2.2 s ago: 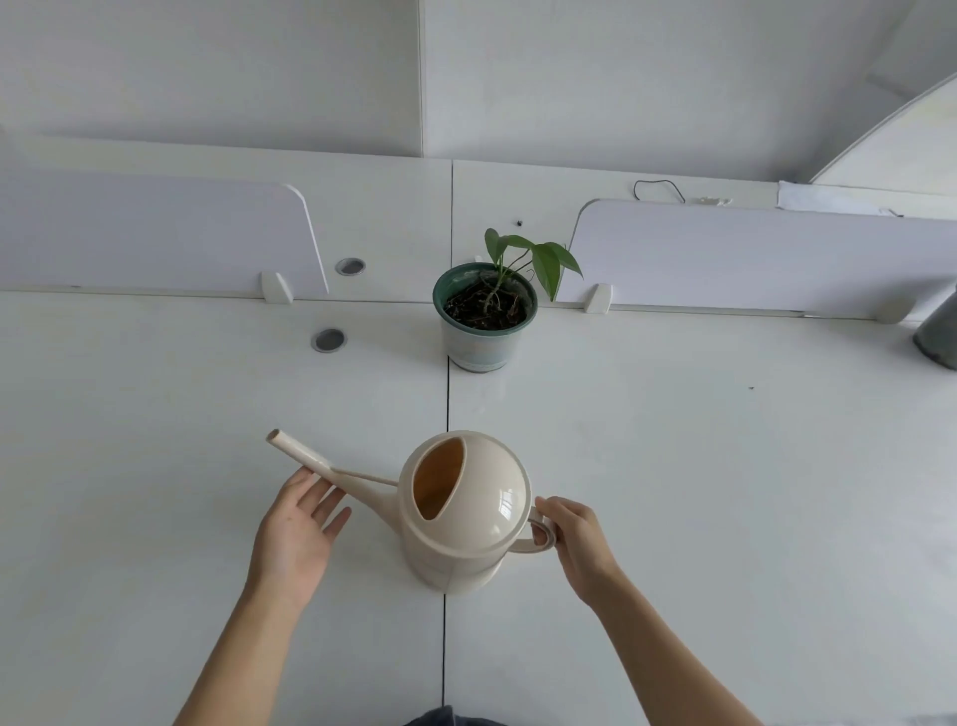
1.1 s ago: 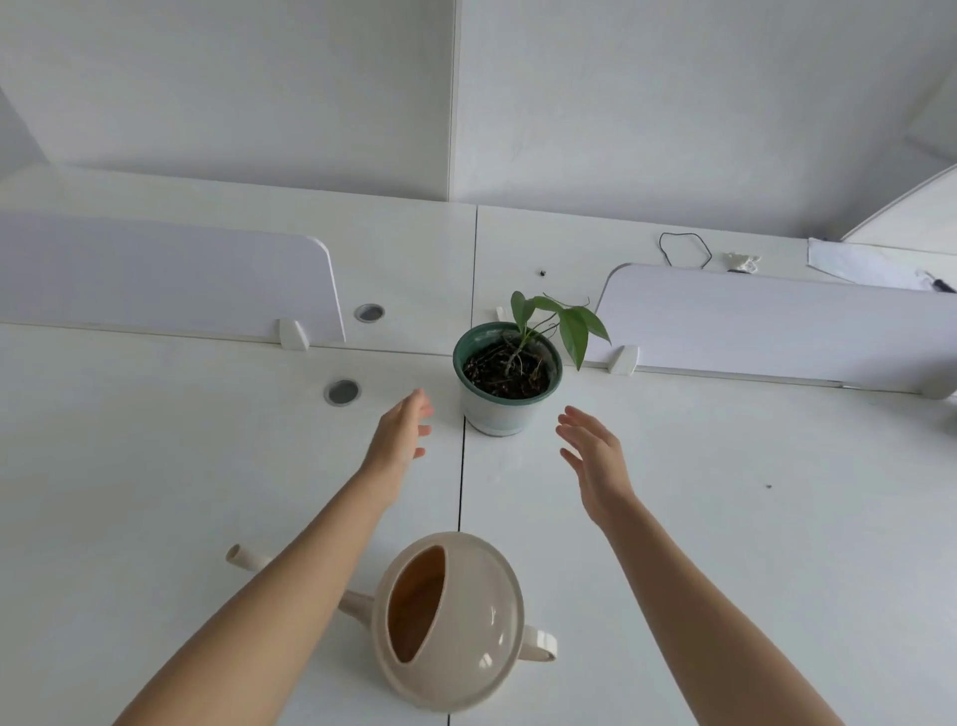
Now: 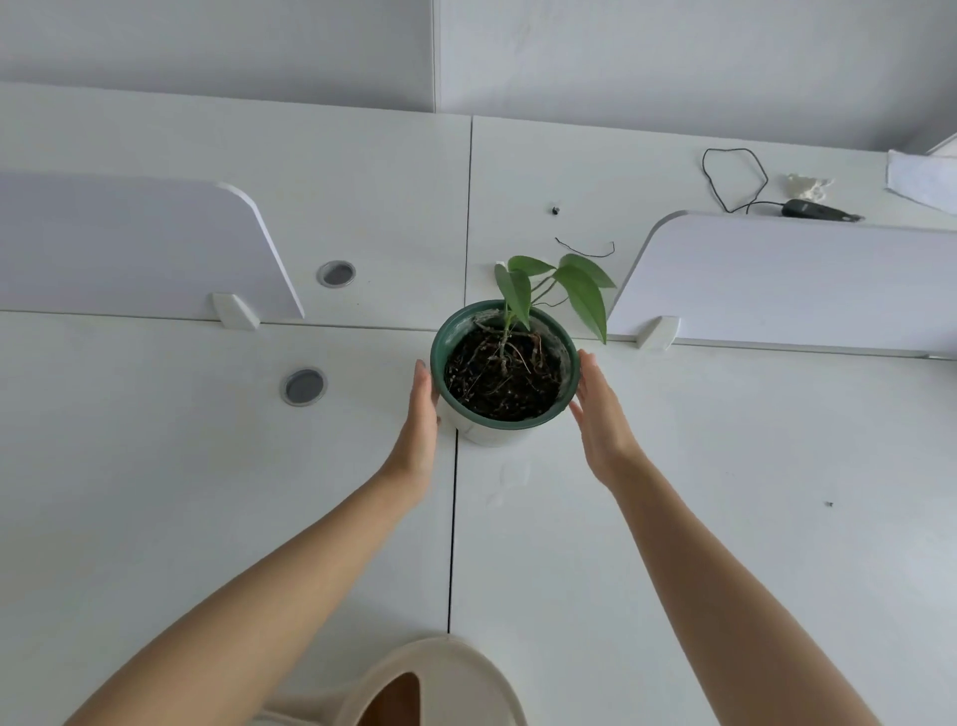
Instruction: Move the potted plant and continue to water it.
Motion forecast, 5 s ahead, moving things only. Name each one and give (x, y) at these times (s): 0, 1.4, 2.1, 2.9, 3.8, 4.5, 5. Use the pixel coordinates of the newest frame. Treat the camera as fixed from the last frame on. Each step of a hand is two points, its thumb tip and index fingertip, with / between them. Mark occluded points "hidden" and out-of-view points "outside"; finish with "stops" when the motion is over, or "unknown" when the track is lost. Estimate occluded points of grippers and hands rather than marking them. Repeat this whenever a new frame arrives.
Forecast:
cream plastic watering can: (434, 693) (434, 693) (434, 693) (465, 695) outside outside outside
left hand: (425, 365)/(451, 343) (118, 695)/(142, 691) (208, 713)/(226, 693) outside/(227, 704) outside unknown
right hand: (579, 349)/(557, 345) (592, 669)/(573, 619) outside outside outside unknown

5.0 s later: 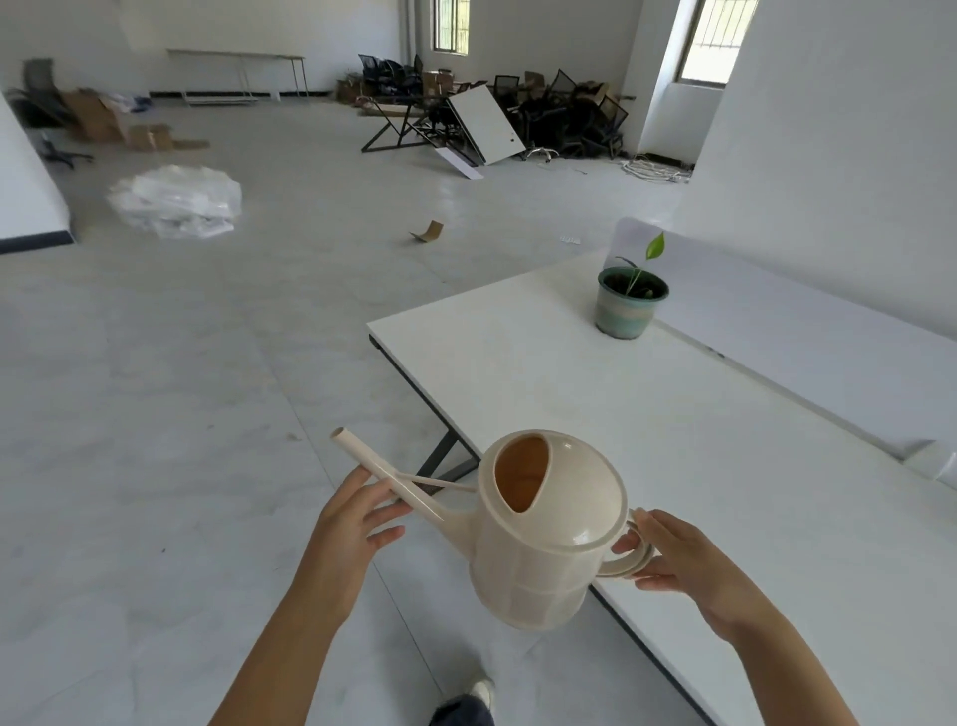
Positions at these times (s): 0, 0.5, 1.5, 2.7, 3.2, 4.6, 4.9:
cream plastic watering can: (546, 524) (516, 360) (578, 328) (599, 315) (613, 319) (603, 330) (590, 361)
left hand: (384, 473)/(392, 450) (414, 327)/(414, 322) (554, 261)/(567, 264) (597, 276)/(603, 280) (616, 280)/(618, 283) (598, 287)/(597, 289) (570, 298)/(579, 305)
right hand: (634, 508)/(616, 540) (573, 349)/(565, 368) (583, 339)/(575, 349) (596, 284)/(593, 294) (610, 282)/(606, 293) (598, 304)/(595, 312) (596, 356)/(592, 360)

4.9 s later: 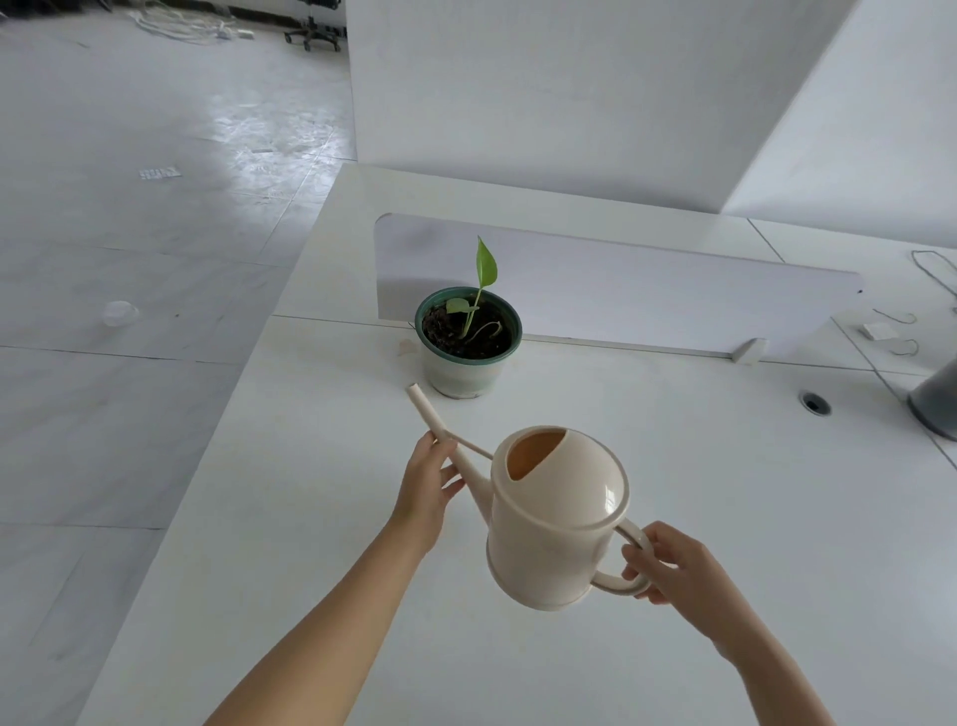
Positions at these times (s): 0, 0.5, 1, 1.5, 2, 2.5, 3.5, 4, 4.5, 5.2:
cream plastic watering can: (555, 513) (491, 528) (450, 551) stops
left hand: (453, 435)/(459, 425) (370, 491)/(372, 465) (310, 526)/(316, 499) (308, 538)/(310, 510) (326, 415)/(331, 401) (412, 320)/(405, 319) (417, 299)/(424, 308) (443, 318)/(419, 319) (265, 451)/(302, 439) (290, 528)/(290, 498)
right hand: (624, 553)/(634, 571) (562, 556)/(571, 567) (526, 570)/(535, 578) (521, 577)/(527, 583) (544, 441)/(535, 431) (515, 349)/(516, 337) (493, 338)/(512, 317) (510, 302)/(533, 304) (554, 442)/(542, 435) (527, 558)/(507, 565)

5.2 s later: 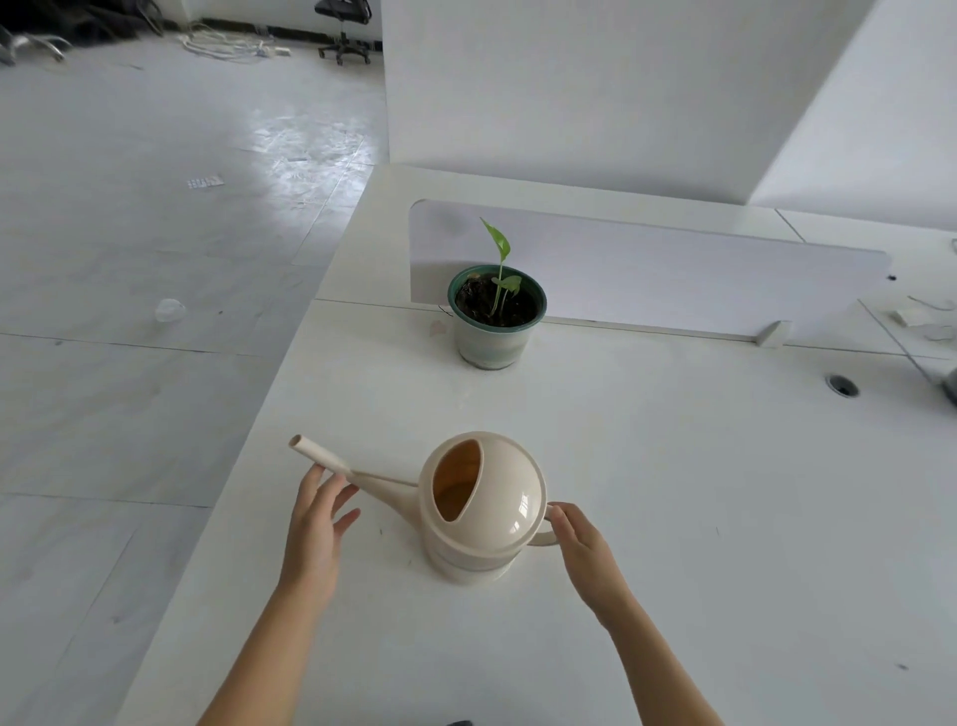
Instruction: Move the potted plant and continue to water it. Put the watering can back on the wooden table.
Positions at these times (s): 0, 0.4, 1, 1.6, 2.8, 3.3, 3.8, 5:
cream plastic watering can: (478, 504) (483, 506) (632, 580) outside hidden hidden hidden hidden
left hand: (338, 470)/(337, 447) (343, 468)/(345, 439) (450, 458)/(473, 418) outside unknown
right hand: (551, 507)/(533, 515) (555, 509)/(546, 529) (749, 637)/(718, 658) outside unknown

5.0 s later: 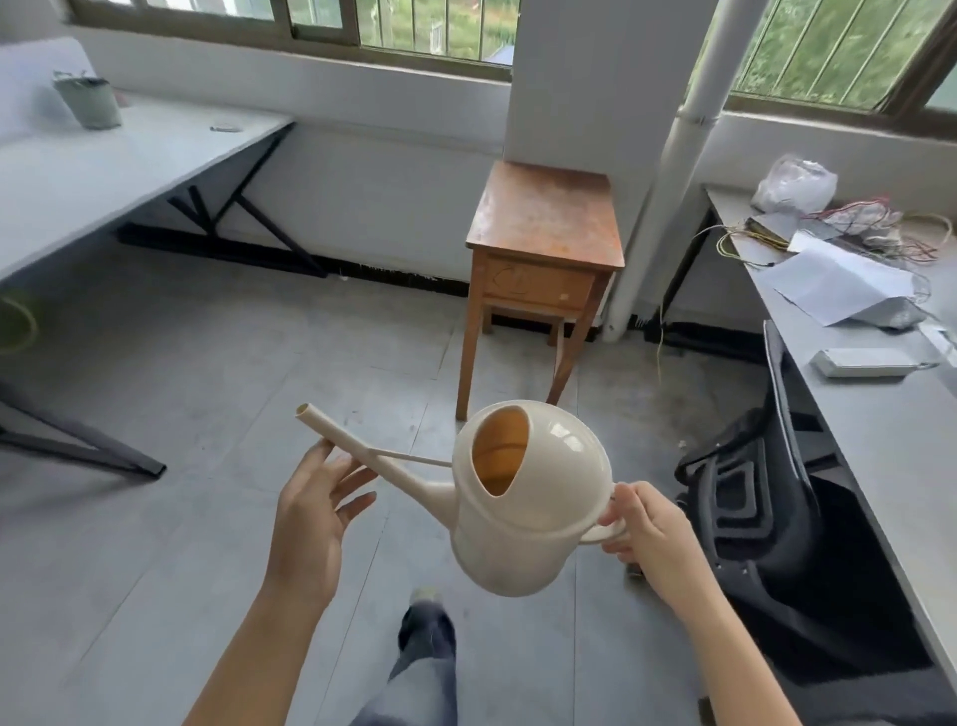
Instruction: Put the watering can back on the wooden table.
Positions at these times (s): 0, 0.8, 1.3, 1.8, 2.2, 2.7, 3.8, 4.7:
cream plastic watering can: (528, 494) (544, 266) (564, 207) (565, 180) (560, 161) (566, 146) stops
left hand: (347, 450)/(366, 425) (459, 219)/(460, 211) (491, 173)/(496, 164) (501, 150)/(508, 142) (503, 134)/(508, 128) (519, 124)/(520, 119) (505, 145)/(503, 146) (475, 251)/(476, 254)
right hand: (612, 480)/(603, 517) (592, 262)/(585, 276) (602, 201)/(597, 213) (598, 173)/(593, 183) (590, 154)/(583, 163) (595, 137)/(590, 147) (601, 159)/(601, 163) (525, 225)/(518, 226)

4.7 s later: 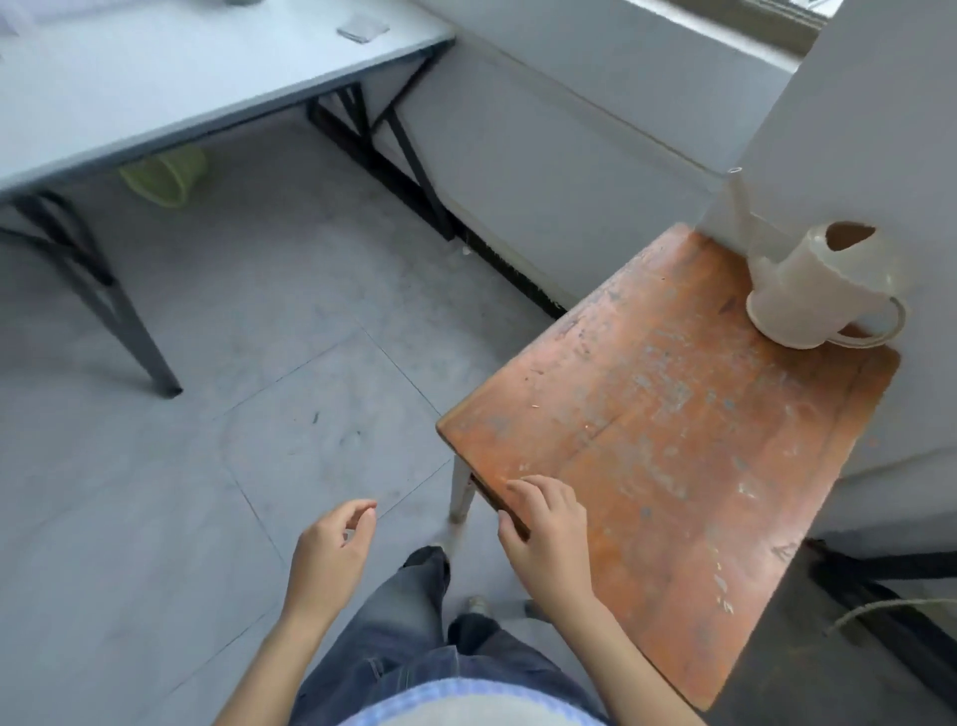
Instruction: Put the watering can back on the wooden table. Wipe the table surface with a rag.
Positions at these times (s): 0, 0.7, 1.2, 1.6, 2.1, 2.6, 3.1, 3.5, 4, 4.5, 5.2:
folded gray rag: (362, 28) (362, 28) (362, 28) (362, 28) (362, 28) (362, 28) (362, 28) (362, 28) (359, 18) outside (238, 4)
left hand: (367, 509)/(380, 505) (1, 562)/(21, 555) (99, 374)/(110, 374) (189, 238)/(194, 232) (239, 106)/(246, 103) (316, 65)/(320, 66) (303, 38)/(311, 39) (272, 38)/(279, 42) (252, 43)/(248, 62) (249, 50)/(241, 63) (249, 50)/(236, 58)
right hand: (507, 510)/(506, 487) (202, 554)/(204, 525) (240, 338)/(250, 314) (299, 229)/(308, 217) (315, 129)/(326, 135) (379, 78)/(384, 86) (373, 38)/(374, 46) (354, 35)/(355, 32) (351, 39)/(362, 38) outside (243, 26)/(246, 37)

